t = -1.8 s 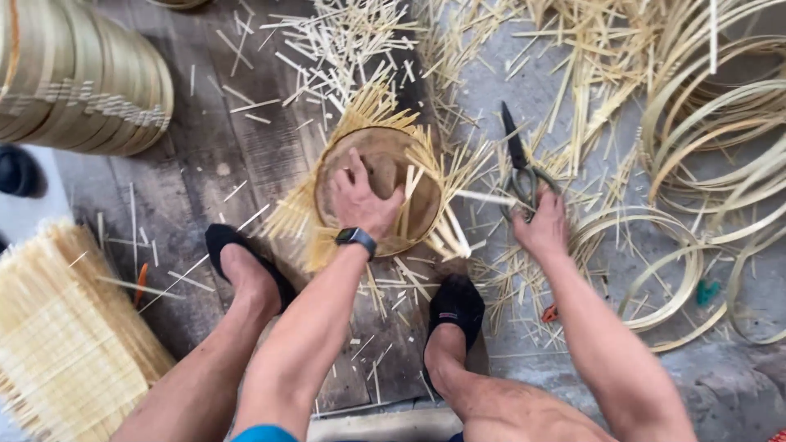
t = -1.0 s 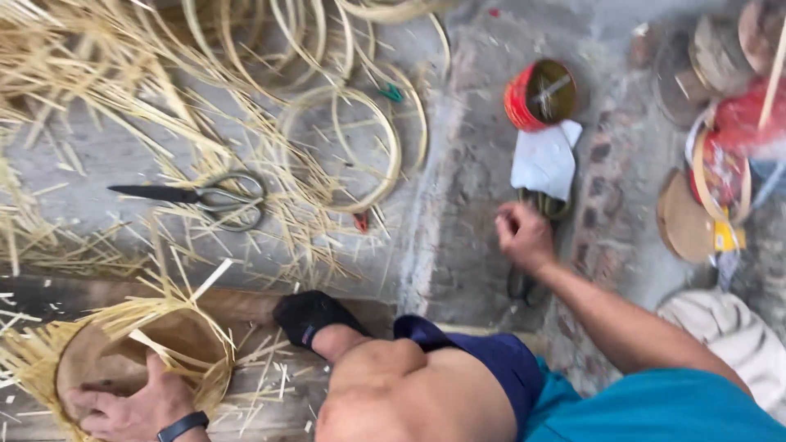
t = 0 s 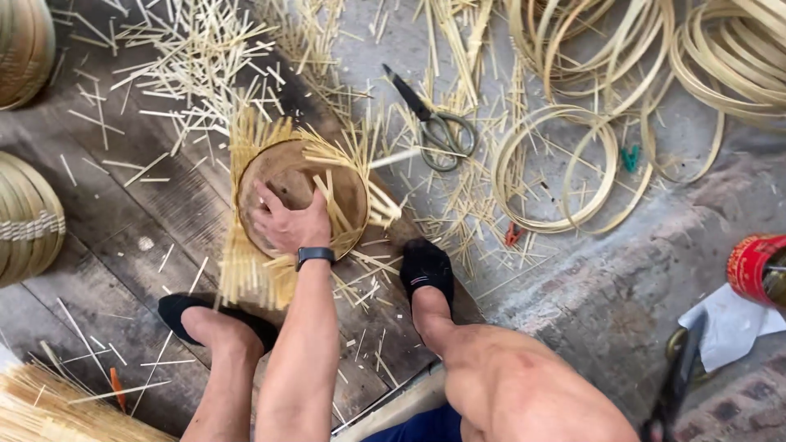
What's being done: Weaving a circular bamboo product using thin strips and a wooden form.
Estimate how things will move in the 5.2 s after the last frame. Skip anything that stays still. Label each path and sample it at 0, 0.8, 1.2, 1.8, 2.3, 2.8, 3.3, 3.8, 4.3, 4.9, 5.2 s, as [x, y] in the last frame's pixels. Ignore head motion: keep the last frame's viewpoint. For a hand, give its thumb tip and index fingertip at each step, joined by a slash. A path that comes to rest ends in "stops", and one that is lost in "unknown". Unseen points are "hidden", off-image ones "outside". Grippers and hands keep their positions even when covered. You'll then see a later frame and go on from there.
scissors with grey-green handles: [430, 120] [447, 152] [663, 321] [641, 310] [641, 310] [641, 310] [641, 310] [641, 310] [641, 310] [641, 310] hidden
large black scissors: [561, 310] [461, 148] [684, 308] [541, 215] [432, 162] [434, 175] [440, 138] [366, 141] [422, 212] [389, 176] [405, 165]
round woven bamboo tray: [295, 206] [292, 205] [291, 198] [291, 202] [290, 204] [295, 212] [296, 199] [303, 208] [308, 207] stops
left hand: [321, 187]/[253, 175] [313, 192]/[245, 181] [308, 183]/[245, 179] [313, 180]/[244, 181] [315, 189]/[246, 178] [321, 191]/[252, 190] [331, 184]/[261, 195] [331, 181]/[260, 193] [331, 182]/[267, 207] [338, 183]/[273, 208] [339, 181]/[271, 206]

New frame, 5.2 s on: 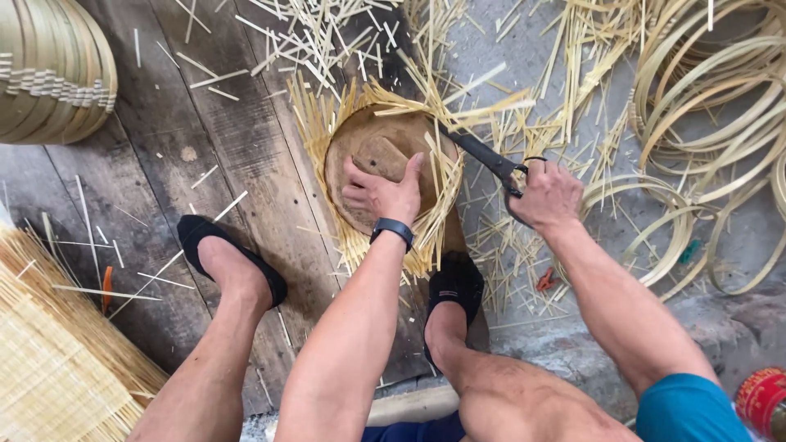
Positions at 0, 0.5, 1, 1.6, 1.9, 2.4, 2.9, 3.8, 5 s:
large black scissors: [494, 162] [469, 138] [463, 134] [446, 125] [468, 138] [462, 144] [468, 138] [457, 131] [470, 138]
round wooden form: [388, 168] [394, 177] [396, 174] [398, 177] [395, 185] [396, 185] [395, 184] [394, 185] [388, 195]
round woven bamboo tray: [386, 172] [389, 183] [388, 176] [390, 177] [387, 185] [388, 185] [387, 185] [388, 181] [386, 190]
left hand: [422, 156]/[343, 157] [422, 172]/[346, 156] [419, 184]/[351, 152] [417, 201]/[370, 143] [410, 212]/[386, 144] [405, 224]/[403, 152] [413, 216]/[402, 150] [417, 230]/[423, 186] [414, 224]/[393, 156]
right hand: [504, 176]/[533, 178] [489, 154]/[516, 132] [487, 148]/[517, 130] [487, 131]/[502, 130] [483, 139]/[514, 140] [481, 164]/[510, 137] [480, 140]/[512, 138] [496, 146]/[502, 138] [490, 136]/[519, 138]

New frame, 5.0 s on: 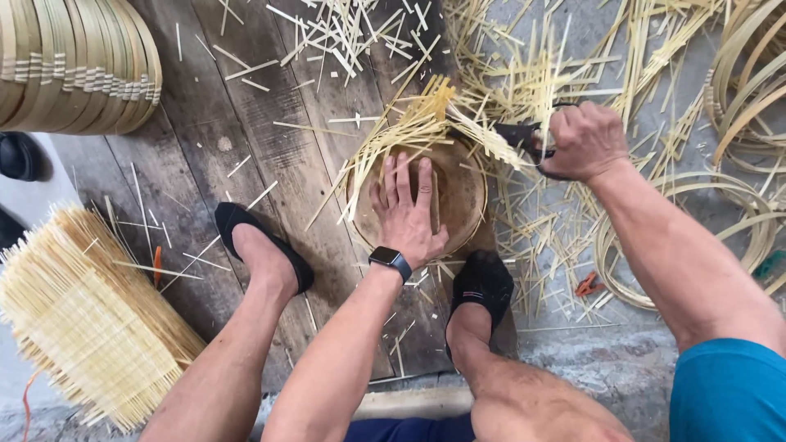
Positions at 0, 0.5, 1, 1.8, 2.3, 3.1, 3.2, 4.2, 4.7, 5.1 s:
large black scissors: [513, 135] [518, 129] [524, 134] [438, 123] [442, 126] [421, 137] [421, 140] [620, 92] stops
round wooden form: [418, 194] [415, 189] [415, 189] [414, 192] [409, 196] [406, 205] [407, 208] [433, 196] [430, 195] [437, 199]
round woven bamboo tray: [415, 189] [415, 187] [415, 189] [414, 192] [409, 196] [406, 205] [407, 208] [433, 196] [430, 195] [437, 199]
left hand: [443, 225]/[425, 154] [439, 212]/[420, 149] [431, 217]/[406, 145] [418, 234]/[424, 152] [401, 241]/[435, 178] [388, 242]/[445, 211] [390, 238]/[445, 210] [459, 113]/[441, 119] [450, 119]/[433, 119] [380, 174]/[372, 169]
right hand: [536, 135]/[569, 138] [541, 126]/[565, 133] [536, 133]/[562, 137] [510, 119]/[517, 105] [509, 138]/[526, 114] [493, 146]/[500, 121] [493, 143]/[512, 132] [492, 179]/[502, 170] [492, 181]/[503, 179] [533, 179]/[543, 159]

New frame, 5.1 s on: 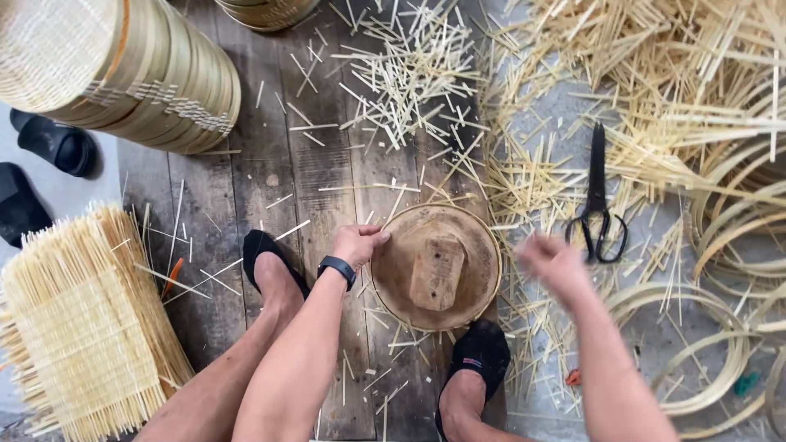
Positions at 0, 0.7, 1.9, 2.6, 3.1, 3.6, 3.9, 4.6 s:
round wooden form: [436, 266] [437, 259] [436, 242] [472, 253] [498, 273] [482, 254] [462, 253] [417, 249]
round woven bamboo tray: [436, 266] [438, 258] [436, 240] [471, 219] [363, 208] [393, 225] [423, 234] [343, 133]
left hand: [388, 236]/[381, 232] [387, 278]/[392, 276] [410, 291]/[407, 281] [448, 238]/[451, 212] [285, 174]/[302, 208] [325, 175]/[340, 186] [378, 176]/[375, 184] [284, 208]/[297, 201]
right hand: [525, 258]/[533, 243] [491, 284]/[486, 278] [489, 270]/[508, 256] [454, 264]/[486, 237] [526, 292]/[506, 263] [475, 284]/[468, 275] [466, 303]/[451, 304] [469, 307]/[460, 305]

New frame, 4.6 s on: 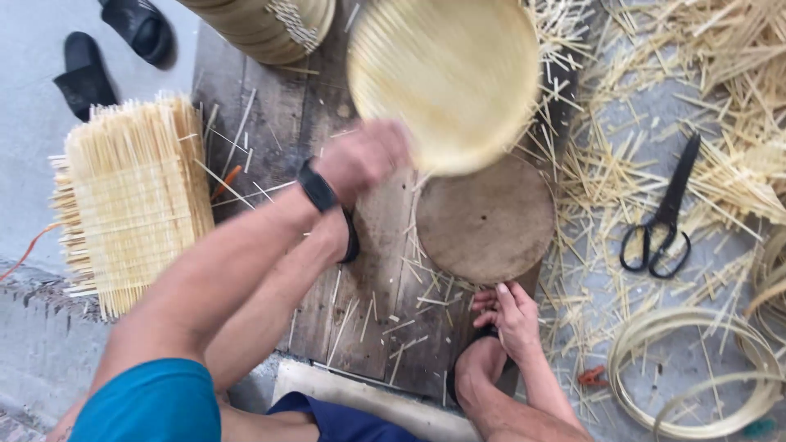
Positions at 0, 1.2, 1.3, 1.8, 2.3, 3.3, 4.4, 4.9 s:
square woven bamboo mat: [135, 209] [135, 209] [135, 209] [126, 206] [157, 213] [189, 123] [487, 207] [500, 196]
left hand: [359, 136]/[374, 133] [233, 173]/[205, 126] [223, 238]/[173, 206] [184, 251]/[172, 246] [238, 260]/[182, 242] [86, 189]/[90, 105] [434, 237]/[410, 199] [453, 273]/[489, 231]
right hand: [501, 287]/[490, 284] [513, 273]/[494, 277] [481, 276]/[463, 282] [459, 286]/[448, 285] [459, 286]/[448, 284] [552, 280]/[519, 271] [509, 258]/[548, 235] [542, 257]/[573, 240]

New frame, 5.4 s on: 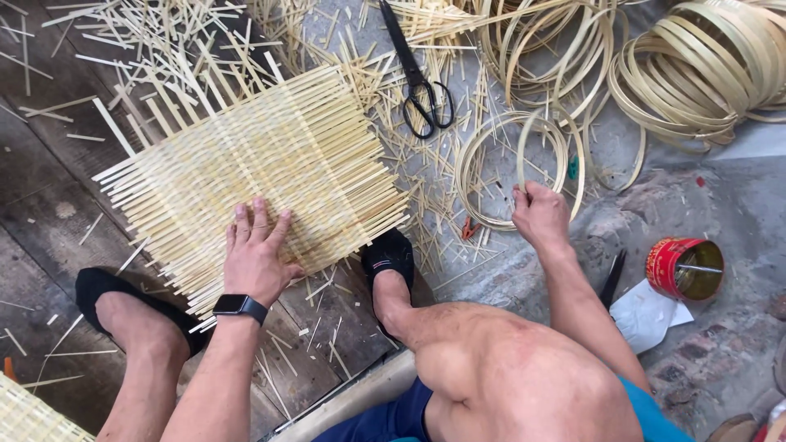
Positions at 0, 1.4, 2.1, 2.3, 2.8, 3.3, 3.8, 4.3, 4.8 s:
square woven bamboo mat: [255, 182] [147, 306] stops
thin bamboo hoop: [551, 162] [352, 296] [198, 148] [268, 202] [254, 199] [261, 194] [264, 195] [274, 200] [274, 197]
left hand: [302, 271]/[288, 210] [170, 201]/[242, 265] [8, 246]/[71, 239] [45, 238]/[94, 240] [100, 214]/[133, 231] [188, 230]/[180, 226] [192, 226]/[185, 229] [201, 226]/[194, 227] [200, 223]/[194, 224]
right hand: [519, 188]/[524, 195] [249, 282]/[225, 274] [330, 61]/[307, 99] [324, 59]/[322, 109] [291, 94]/[311, 137] [315, 165]/[321, 156] [325, 166]/[330, 160] [333, 169]/[336, 160] [331, 171]/[336, 165]

